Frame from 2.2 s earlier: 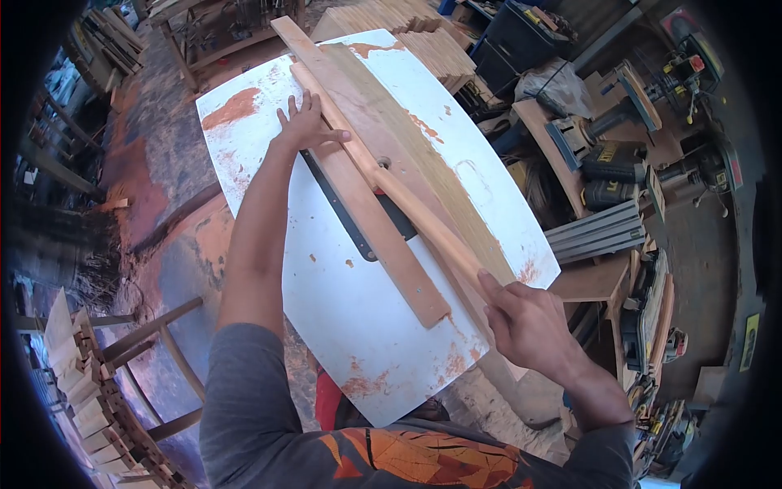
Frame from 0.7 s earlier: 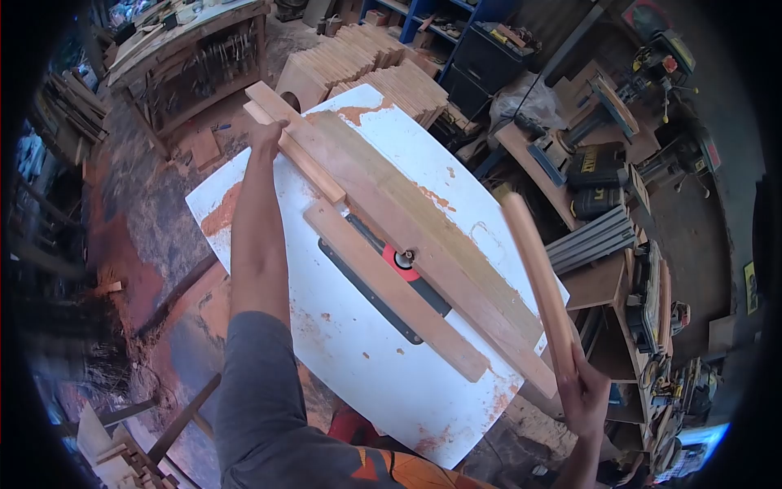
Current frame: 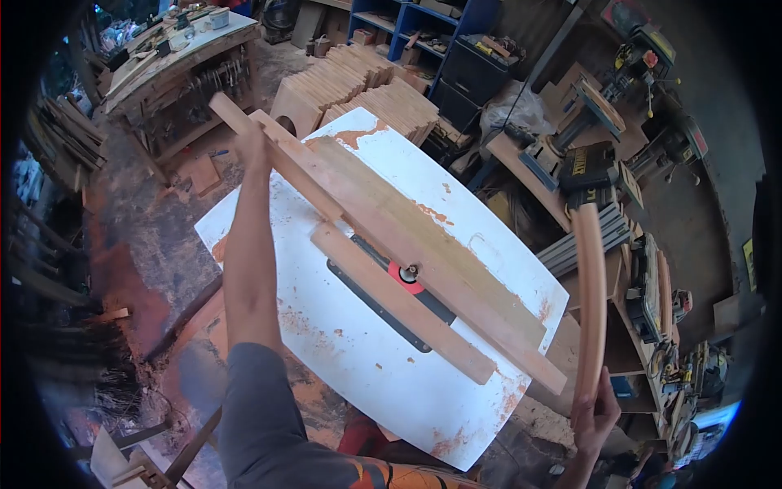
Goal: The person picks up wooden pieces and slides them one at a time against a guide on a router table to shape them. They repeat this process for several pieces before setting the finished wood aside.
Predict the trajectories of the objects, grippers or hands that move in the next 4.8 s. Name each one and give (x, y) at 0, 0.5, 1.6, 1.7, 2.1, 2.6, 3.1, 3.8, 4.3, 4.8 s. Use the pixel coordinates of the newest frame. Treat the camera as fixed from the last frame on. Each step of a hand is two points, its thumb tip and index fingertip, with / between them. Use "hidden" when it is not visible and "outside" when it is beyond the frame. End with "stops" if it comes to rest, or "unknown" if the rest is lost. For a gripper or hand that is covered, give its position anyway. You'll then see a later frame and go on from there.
wooden strip with rounded moulded edges: (276, 159) (404, 355) (523, 373) (523, 373) (519, 370) (493, 350) (494, 351) (513, 366) (504, 359) (502, 354)
grooved wooden push stick: (591, 308) (574, 326) (607, 359) (601, 356) (582, 354) (566, 355) (555, 370) (579, 404) (578, 405) (572, 398)
left hand: (260, 119)/(260, 126) (336, 326)/(356, 289) (543, 393)/(516, 373) (542, 392)/(512, 371) (537, 390)/(504, 366) (513, 366)/(474, 340) (506, 367)/(473, 330) (508, 364)/(466, 337) unknown
right hand: (584, 395)/(599, 369) (512, 414)/(517, 389) (560, 404)/(564, 394) (558, 403)/(564, 395) (557, 409)/(562, 403) (564, 410)/(564, 401) (569, 416)/(570, 404) (605, 427)/(605, 414) (606, 429)/(606, 417) (603, 421)/(602, 409)

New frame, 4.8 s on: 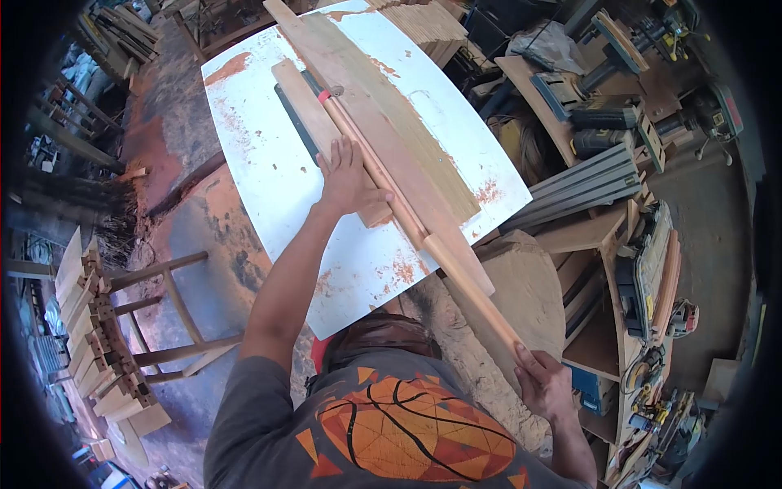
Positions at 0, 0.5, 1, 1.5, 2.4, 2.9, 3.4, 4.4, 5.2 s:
wooden strip with rounded moulded edges: (375, 167) (372, 160) (362, 146) (351, 130) (340, 114) (331, 104) (321, 93) (306, 77) (283, 55)
grooved wooden push stick: (479, 302) (474, 296) (465, 277) (450, 254) (437, 230) (426, 212) (414, 193) (387, 155) (355, 121)
right hand: (520, 372)/(519, 346) (515, 371)/(515, 338) (511, 357)/(507, 323) (499, 341)/(495, 307) (485, 315)/(478, 274) (475, 298)/(468, 257) (464, 274)/(455, 236) (430, 227)/(423, 190) (394, 178)/(389, 147)

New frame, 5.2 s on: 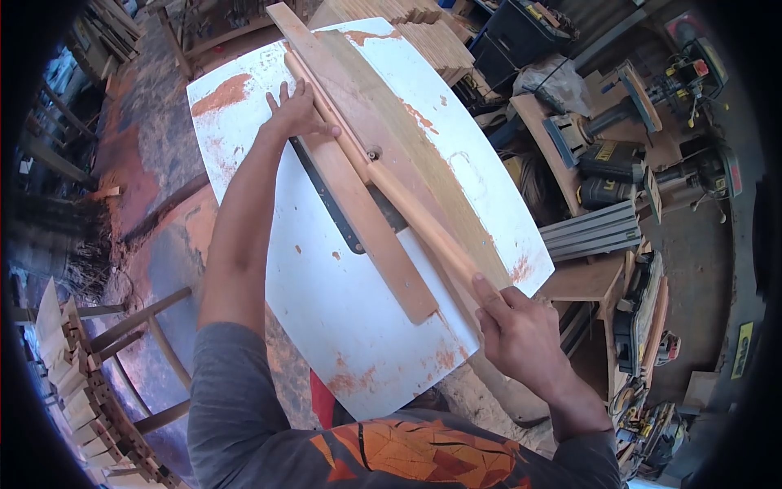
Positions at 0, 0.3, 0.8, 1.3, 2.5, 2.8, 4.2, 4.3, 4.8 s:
wooden strip with rounded moulded edges: (329, 114) (322, 104) (308, 85) (308, 85) (283, 23) (160, 8) (516, 370) (487, 350) (465, 325)
grooved wooden push stick: (434, 235) (427, 223) (402, 184) (474, 161) (610, 313) (625, 279) (608, 403) (587, 401) (559, 356)
right hand: (486, 317)/(481, 281) (480, 306)/(473, 266) (455, 257)/(449, 221) (521, 265)/(528, 225) (570, 415)/(599, 398) (522, 360)/(538, 353) (560, 419)/(559, 404) (545, 420)/(545, 404) (505, 391)/(508, 383)

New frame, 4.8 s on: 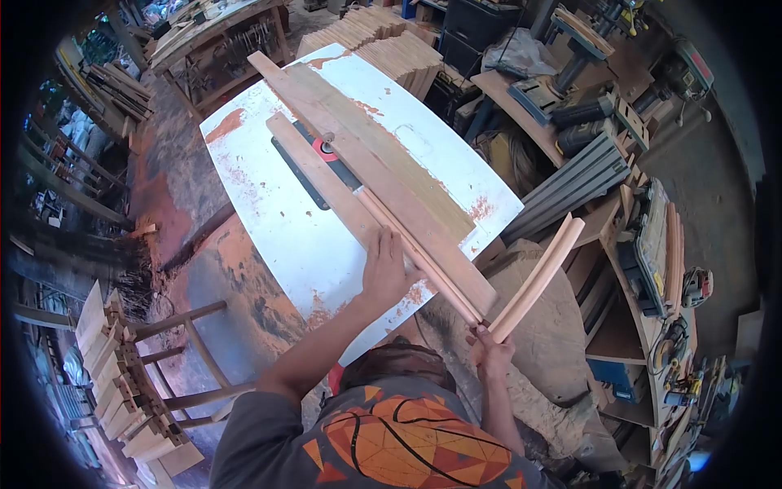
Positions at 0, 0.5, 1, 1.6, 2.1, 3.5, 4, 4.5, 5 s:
wooden strip with rounded moulded edges: (418, 254) (409, 243) (380, 209) (378, 210) (377, 210) (361, 191) (353, 182) (348, 175) (339, 166)
grooved wooden push stick: (538, 284) (530, 276) (489, 294) (489, 321) (485, 315) (465, 296) (456, 285) (450, 275) (441, 260)
left hand: (425, 272)/(401, 236) (423, 266)/(380, 220) (397, 237)/(354, 191) unknown
right hand: (482, 327)/(488, 321) (471, 319)/(478, 312) (491, 365)/(500, 342) (531, 384)/(532, 359) (537, 376)/(532, 349) (518, 364)/(511, 331) (510, 356)/(503, 321) (503, 346)/(496, 312) (494, 333)/(486, 297)

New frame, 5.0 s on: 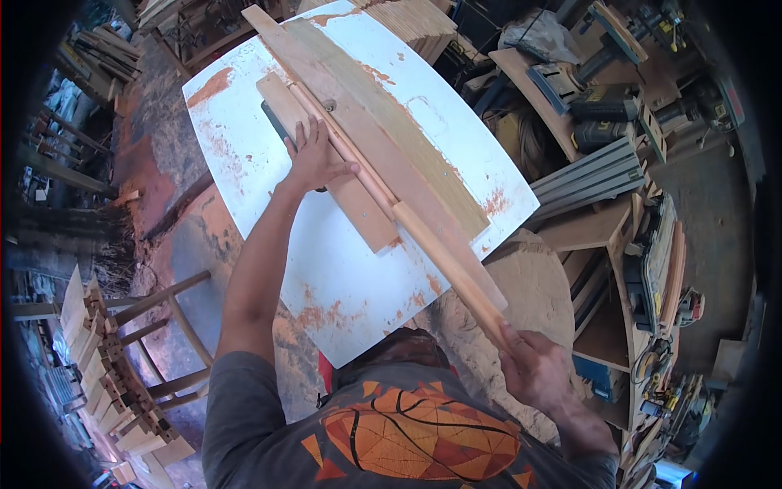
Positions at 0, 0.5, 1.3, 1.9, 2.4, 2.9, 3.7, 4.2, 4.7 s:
wooden strip with rounded moulded edges: (343, 147) (331, 126) (306, 103) (298, 94) (286, 83) (273, 76) (254, 59) (270, 53) (241, 28)
grooved wooden push stick: (458, 273) (443, 253) (418, 223) (403, 202) (383, 179) (364, 158) (327, 123) (277, 66) (447, 141)
right hand: (508, 359)/(506, 323) (496, 342)/(490, 303) (475, 311)/(468, 268) (460, 287)/(451, 245) (440, 259)/(432, 218) (420, 231)/(412, 191) (372, 182)/(369, 152) (296, 113)/(306, 78) (399, 284)/(462, 259)

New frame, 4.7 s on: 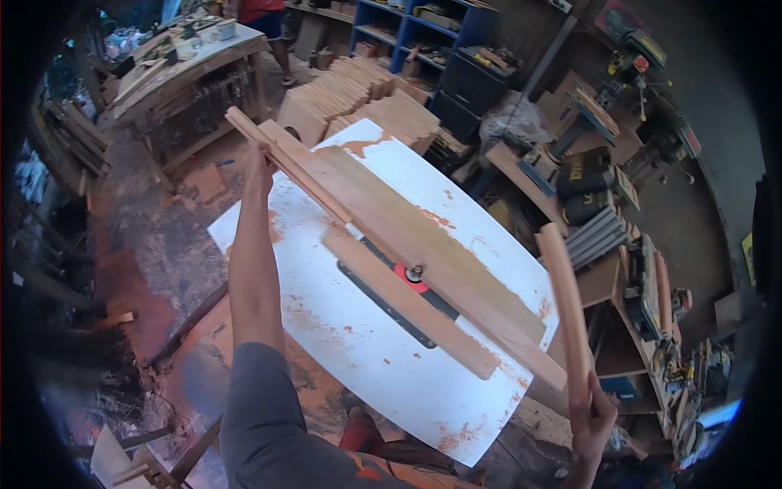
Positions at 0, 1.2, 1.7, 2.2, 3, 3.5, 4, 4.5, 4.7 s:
wooden strip with rounded moulded edges: (288, 165) (573, 407) (615, 383) (627, 363) (659, 291) stops
grooved wooden push stick: (572, 315) (618, 407) (651, 414) (638, 409) (653, 392) (603, 425) (551, 470) (533, 466) (529, 465)
left hand: (264, 142)/(271, 140) (612, 429)/(610, 402) (616, 451)/(624, 415) (643, 385)/(641, 369) (631, 407)/(628, 400) unknown
right hand: (579, 402)/(594, 376) (577, 466)/(577, 449) (608, 460)/(612, 447) (610, 433)/(612, 429) (627, 414)/(630, 412) (556, 470)/(561, 466) outside unknown

